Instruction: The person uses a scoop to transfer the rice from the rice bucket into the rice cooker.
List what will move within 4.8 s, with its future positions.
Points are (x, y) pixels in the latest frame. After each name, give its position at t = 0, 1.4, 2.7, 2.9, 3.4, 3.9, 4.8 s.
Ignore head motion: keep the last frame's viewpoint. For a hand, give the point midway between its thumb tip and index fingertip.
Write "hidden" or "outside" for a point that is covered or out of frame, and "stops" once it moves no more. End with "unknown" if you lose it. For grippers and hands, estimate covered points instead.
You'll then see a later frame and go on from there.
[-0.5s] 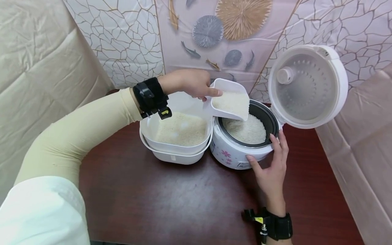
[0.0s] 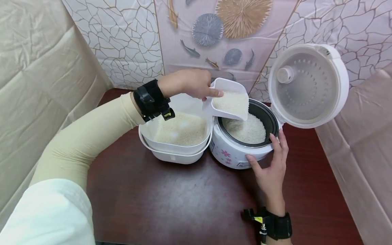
white plastic rice scoop: (229, 99) (229, 100) (230, 103) (231, 103) (232, 104) (234, 106) (239, 110)
left hand: (216, 98) (219, 97) (222, 98) (223, 99) (225, 99) (229, 100) (231, 107)

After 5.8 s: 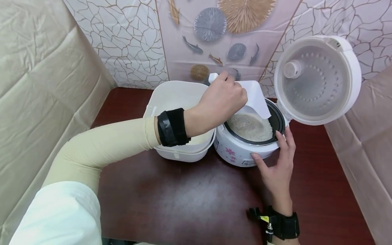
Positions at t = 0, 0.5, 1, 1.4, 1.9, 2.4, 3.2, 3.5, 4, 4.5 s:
white plastic rice scoop: (252, 99) (254, 97) (253, 93) (233, 87) (205, 83) (187, 99) (189, 130) (189, 130) stops
left hand: (235, 94) (237, 88) (236, 95) (213, 88) (183, 86) (171, 95) (185, 120) (187, 122) (184, 126) unknown

